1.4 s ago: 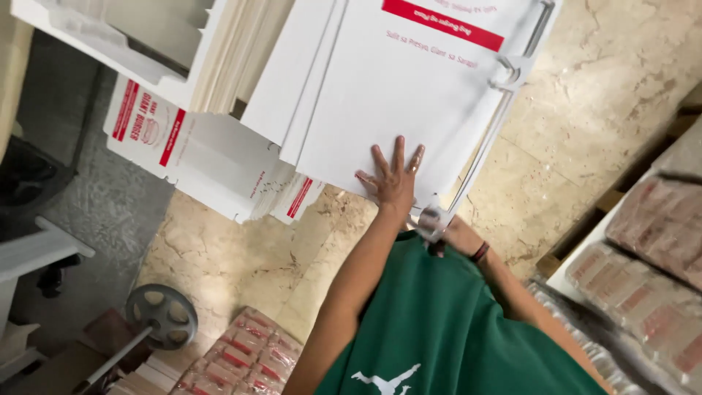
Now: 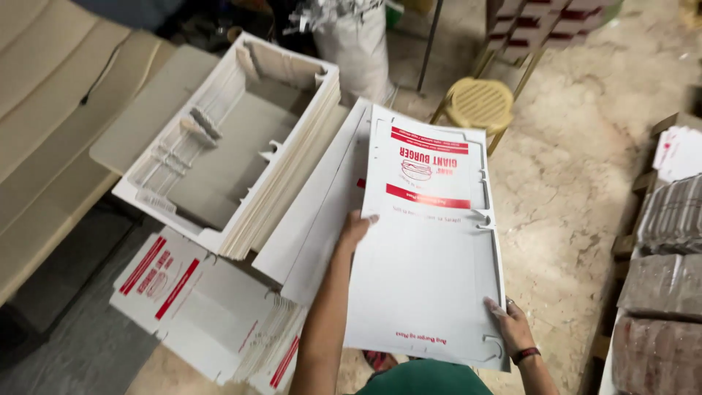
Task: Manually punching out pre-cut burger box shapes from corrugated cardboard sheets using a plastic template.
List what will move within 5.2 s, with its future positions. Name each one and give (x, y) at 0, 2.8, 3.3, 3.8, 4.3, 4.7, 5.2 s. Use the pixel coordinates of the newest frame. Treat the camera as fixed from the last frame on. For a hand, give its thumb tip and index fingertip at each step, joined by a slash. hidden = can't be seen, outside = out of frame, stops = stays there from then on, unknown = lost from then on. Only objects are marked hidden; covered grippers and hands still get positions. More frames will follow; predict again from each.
die-cut burger box sheets: (426, 236) (399, 226) (388, 225) (383, 219) (384, 219) (382, 215) (389, 226)
right hand: (488, 299)/(486, 302) (472, 160)/(473, 167) (479, 163)/(479, 160) (466, 153)/(467, 153) (456, 156)/(463, 151) (455, 161)/(468, 156) (467, 160)/(474, 164)

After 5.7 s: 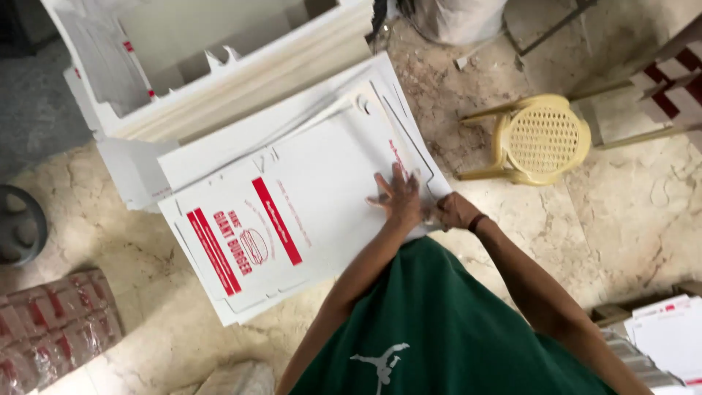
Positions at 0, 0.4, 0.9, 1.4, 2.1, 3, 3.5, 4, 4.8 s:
die-cut burger box sheets: (307, 208) (310, 201) (319, 202) (316, 198) (333, 203) (333, 208) (323, 203) (321, 205) (328, 203)
white cardboard offcut frame: hidden hidden hidden hidden hidden hidden hidden (336, 268) (305, 263)
left hand: (415, 209)/(418, 169) (403, 221)/(412, 183) (408, 223)/(420, 186) (350, 243)/(356, 210) (328, 260)/(342, 224) (321, 251)/(325, 218) (216, 292)/(223, 287) (228, 295)/(224, 293) (142, 291)/(148, 299)
right hand: (427, 212)/(441, 221) (426, 222)/(427, 238) (430, 226)/(430, 242) (401, 234)/(402, 255) (343, 268)/(346, 266) (339, 269)/(336, 275) (443, 221)/(455, 224) (445, 198)/(450, 194) (430, 159)/(437, 167)

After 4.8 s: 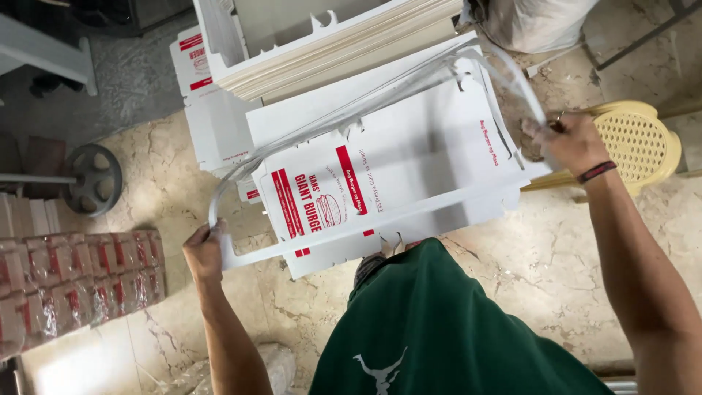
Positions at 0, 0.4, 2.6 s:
white cardboard offcut frame: (378, 217) (357, 165) outside
left hand: (222, 222)/(225, 231) (162, 189)/(157, 186) outside
right hand: (523, 125)/(528, 136) (554, 76)/(555, 78) unknown

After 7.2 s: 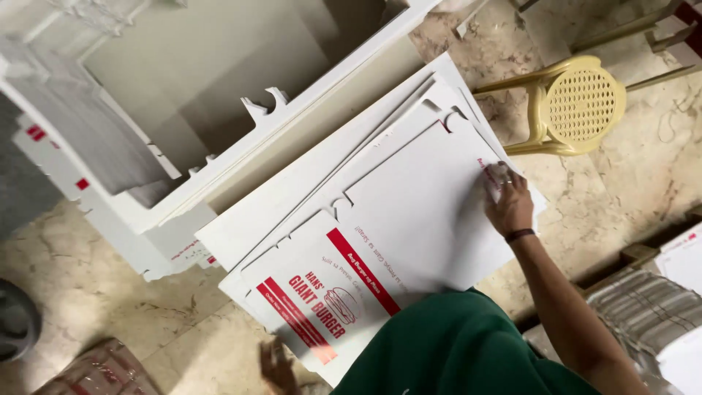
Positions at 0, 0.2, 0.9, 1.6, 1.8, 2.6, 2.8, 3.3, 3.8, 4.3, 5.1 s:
die-cut burger box sheets: (389, 247) (399, 265) (433, 329) outside outside (107, 187) (123, 199) stops
die-cut burger box sheets: hidden hidden (333, 274) (333, 274) (333, 274) (333, 274) (333, 274) (333, 274) (379, 241) (375, 225) (388, 296)
left hand: (276, 338)/(262, 344) (296, 335)/(296, 334) (330, 367)/(317, 351) outside outside (163, 372)/(141, 345) outside/(194, 389) (272, 361)/(273, 334) (322, 366)/(305, 353) (314, 353)/(304, 344) outside/(237, 384)
right hand: (486, 187)/(489, 167) (478, 172)/(485, 161) (502, 238)/(521, 233) (314, 351)/(296, 364) (220, 373)/(228, 348) (205, 247)/(215, 248) (188, 288)/(206, 285) (364, 381)/(377, 366) (507, 223)/(528, 215) (509, 183)/(508, 173) unknown

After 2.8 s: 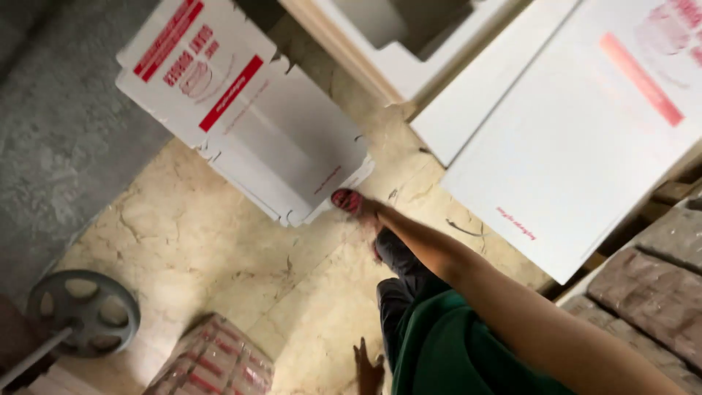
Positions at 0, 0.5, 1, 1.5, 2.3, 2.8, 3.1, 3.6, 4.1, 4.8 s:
die-cut burger box sheets: (592, 126) (592, 126) (638, 93) (593, 90) outside (628, 15) (694, 27) outside (599, 97) (571, 108)
left hand: (382, 349)/(359, 328) (484, 268)/(469, 243) (553, 259)/(515, 255) (526, 253)/(504, 248) (621, 273)/(605, 242) (656, 196)/(554, 174) (675, 228)/(523, 182) (627, 324)/(661, 325) (501, 247)/(474, 242) (634, 183)/(637, 153)
right hand: (347, 218)/(353, 218) (604, 266)/(599, 254) outside outside unknown

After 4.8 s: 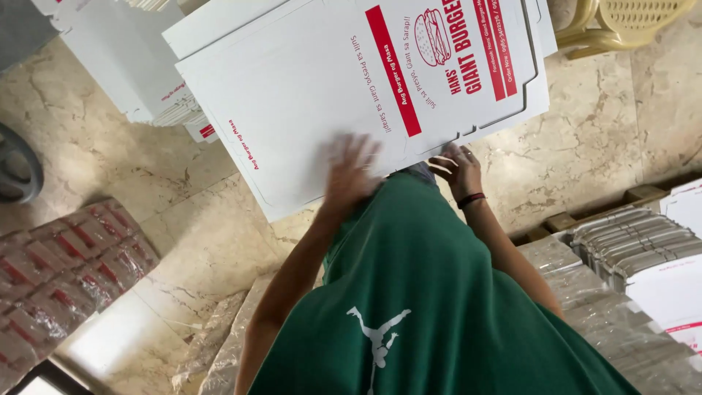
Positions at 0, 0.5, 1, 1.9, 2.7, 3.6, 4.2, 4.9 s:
die-cut burger box sheets: (367, 88) (376, 89) (375, 84) (374, 80) (350, 126) (330, 118) (368, 107) (398, 142)
left hand: (377, 172)/(375, 142) (396, 144)/(431, 118) (387, 128)/(438, 107) (387, 118)/(430, 99) (287, 195)/(320, 163) (270, 171)/(313, 152) (302, 130)/(316, 91) (314, 110)/(314, 79)
right hand: (454, 141)/(451, 148) (418, 154)/(418, 173) (418, 149)/(410, 173) (406, 160)/(402, 172) (290, 218)/(297, 199) (279, 214)/(274, 229) (267, 223)/(266, 232) (382, 234)/(386, 234)

